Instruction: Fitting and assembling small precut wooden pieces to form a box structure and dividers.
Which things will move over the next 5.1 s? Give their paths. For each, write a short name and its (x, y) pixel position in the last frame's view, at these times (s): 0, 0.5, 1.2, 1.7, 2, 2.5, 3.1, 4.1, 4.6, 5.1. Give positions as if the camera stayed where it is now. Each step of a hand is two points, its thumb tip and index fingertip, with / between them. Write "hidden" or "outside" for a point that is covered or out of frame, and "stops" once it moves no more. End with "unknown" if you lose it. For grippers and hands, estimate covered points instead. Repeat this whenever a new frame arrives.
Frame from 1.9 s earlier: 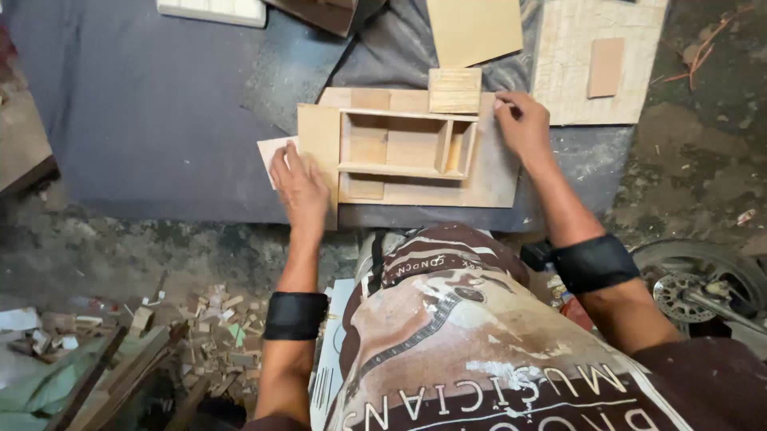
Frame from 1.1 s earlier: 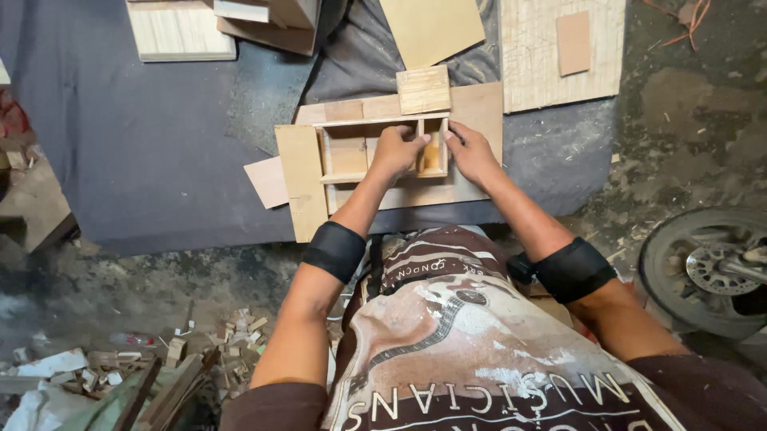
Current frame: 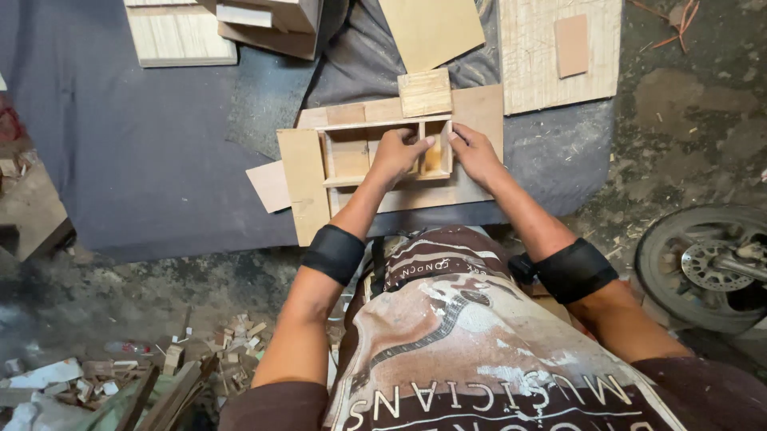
left hand: (432, 141)/(424, 140) (439, 193)/(442, 107) (440, 180)/(450, 111) (440, 182)/(451, 110) (440, 184)/(451, 111) (429, 188)/(425, 138) (410, 182)/(405, 179) (401, 184)/(403, 179) (417, 158)/(406, 152) (428, 132)/(423, 146)
right hand: (449, 135)/(444, 126) (451, 134)/(447, 122) (449, 134)/(448, 122) (458, 143)/(461, 128) (450, 158)/(450, 157) (461, 174)/(460, 154) (450, 191)/(457, 162) (450, 180)/(451, 162) (459, 163)/(464, 144) (454, 150)/(456, 136)

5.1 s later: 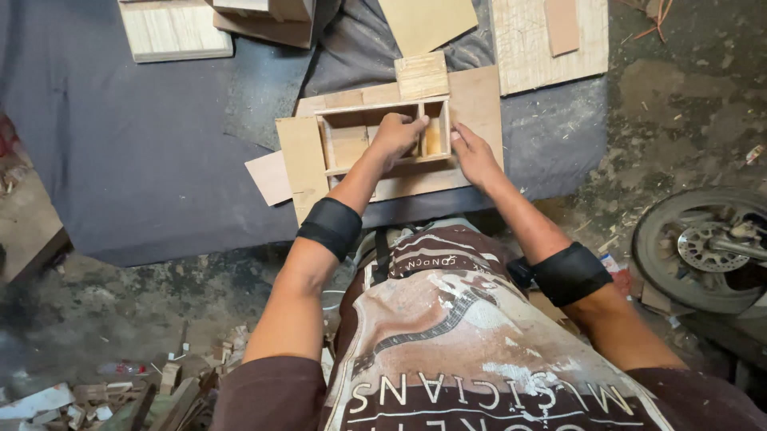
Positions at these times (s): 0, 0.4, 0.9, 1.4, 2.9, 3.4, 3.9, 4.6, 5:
left hand: (428, 118)/(423, 133) (425, 120)/(417, 141) (423, 119)/(416, 132) (413, 138)/(398, 117) (372, 198)/(369, 196) (402, 234)/(398, 227) (419, 234)/(423, 225) (421, 174)/(408, 169) (423, 165)/(412, 160)
right hand: (454, 135)/(455, 122) (452, 137)/(454, 125) (451, 139)/(456, 125) (463, 136)/(471, 107) (474, 110)/(470, 106) (514, 129)/(509, 110) (566, 139)/(553, 123) (597, 55)/(579, 47) (520, 54)/(502, 43)

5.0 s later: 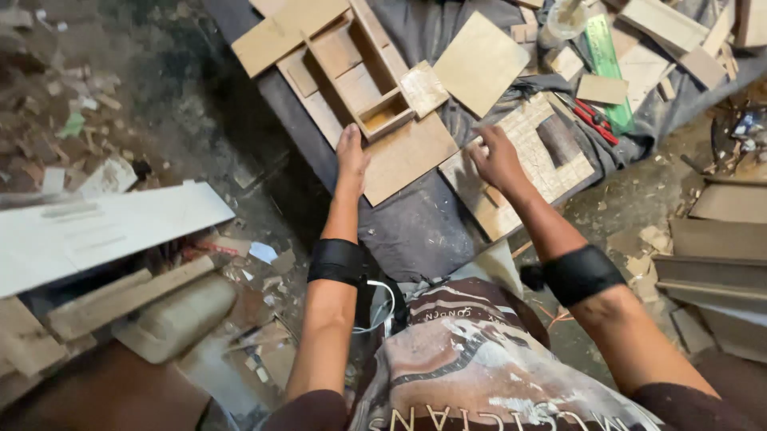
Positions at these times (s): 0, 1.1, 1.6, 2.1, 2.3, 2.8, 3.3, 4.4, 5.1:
small square wooden block: (423, 89) (418, 90) (411, 93) (408, 96) (408, 97) (409, 98) (412, 95) (340, 154) (353, 129)
large square plywood board: (481, 63) (481, 63) (481, 63) (481, 63) (481, 63) (481, 63) (481, 63) (473, 66) (414, 72)
left hand: (353, 128)/(356, 125) (356, 135)/(345, 134) (361, 135)/(351, 132) (361, 136)/(351, 134) (362, 136)/(352, 133) (361, 135)/(352, 133) (345, 144)/(346, 138) (338, 147)/(343, 148) (355, 123)/(351, 125)
right hand: (471, 148)/(473, 129) (421, 111)/(425, 79) (420, 121)/(407, 87) (418, 120)/(405, 97) (418, 123)/(407, 94) (418, 125)/(408, 96) (419, 122)/(411, 99) (485, 93)/(517, 30) (426, 94)/(439, 80)

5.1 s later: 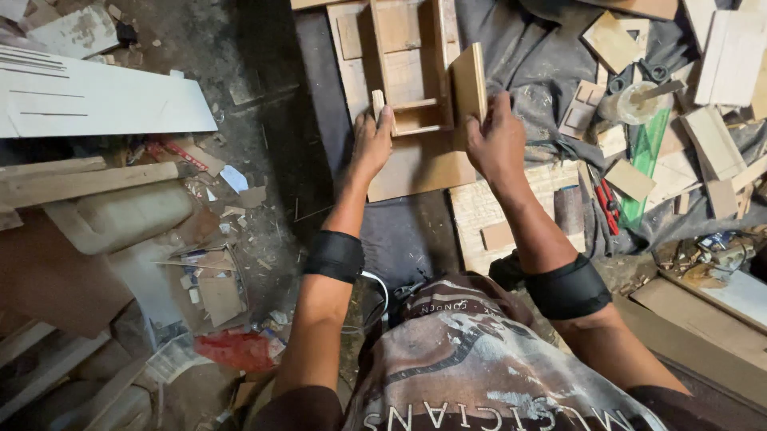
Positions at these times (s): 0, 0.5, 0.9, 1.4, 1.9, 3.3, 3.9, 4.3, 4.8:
small square wooden block: (380, 110) (385, 115) (386, 116) (388, 118) (371, 99) (380, 84) stops
large square plywood board: (470, 86) (466, 101) (467, 104) (467, 105) (469, 100) (464, 77) stops
left hand: (385, 108)/(379, 104) (382, 109)/(388, 110) (383, 110)/(383, 106) (385, 114)/(387, 114) (378, 104)/(375, 111) (388, 91)/(379, 87) (402, 115)/(369, 95) (403, 131)/(378, 91) (390, 133)/(369, 95)
right hand: (472, 114)/(491, 107) (480, 102)/(452, 101) (479, 101)/(453, 105) (478, 106)/(451, 107) (453, 147)/(452, 138) (453, 127)/(442, 121) (443, 127)/(439, 122) (443, 130)/(443, 124) (455, 153)/(467, 139)

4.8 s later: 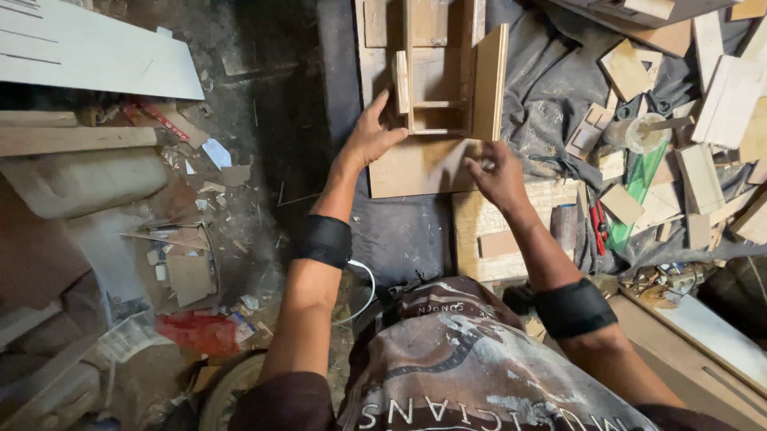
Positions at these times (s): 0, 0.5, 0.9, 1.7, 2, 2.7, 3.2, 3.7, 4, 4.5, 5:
left hand: (405, 133)/(386, 90) (410, 134)/(385, 100) (411, 134)/(385, 98) (408, 134)/(387, 99) (408, 135)/(384, 102) (408, 134)/(388, 99) (404, 132)/(387, 103) (405, 130)/(388, 102) (396, 126)/(385, 100) (405, 106)/(388, 83) (404, 105)/(392, 83)
right hand: (466, 161)/(480, 148) (411, 138)/(418, 118) (416, 132)/(412, 125) (415, 132)/(413, 127) (415, 130)/(411, 132) (416, 127)/(415, 131) (424, 125)/(413, 128) (415, 127)/(411, 131) (436, 148)/(437, 156) (456, 148)/(456, 125) (465, 144)/(462, 126)

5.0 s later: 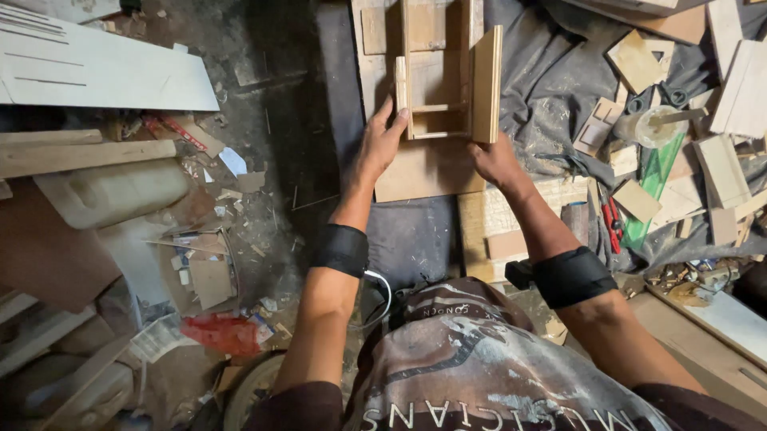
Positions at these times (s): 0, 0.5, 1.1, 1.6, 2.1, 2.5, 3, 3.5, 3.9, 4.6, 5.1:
small square wooden block: (401, 86) (402, 90) (402, 90) (402, 88) (385, 92) (354, 137) (443, 225) (497, 216) stops
large square plywood board: (488, 85) (488, 88) (490, 88) (490, 89) (522, 77) (567, 95) (554, 103) stops
left hand: (407, 111)/(396, 89) (400, 147)/(400, 136) (407, 153)/(400, 131) (400, 93)/(384, 76) (381, 92)/(382, 88) (329, 137)/(337, 127) (417, 210)/(424, 198) (401, 179)/(400, 168) (440, 149)/(441, 135) (465, 139)/(460, 136) (466, 139)/(459, 138)
right hand: (472, 145)/(468, 128) (469, 147)/(467, 135) (472, 148)/(467, 137) (467, 127)/(472, 112) (500, 115)/(502, 114) (574, 115)/(574, 116) (471, 219)/(469, 194) (517, 204)/(529, 186) (480, 148)/(486, 127) (470, 143)/(472, 131) (469, 144)/(470, 134)

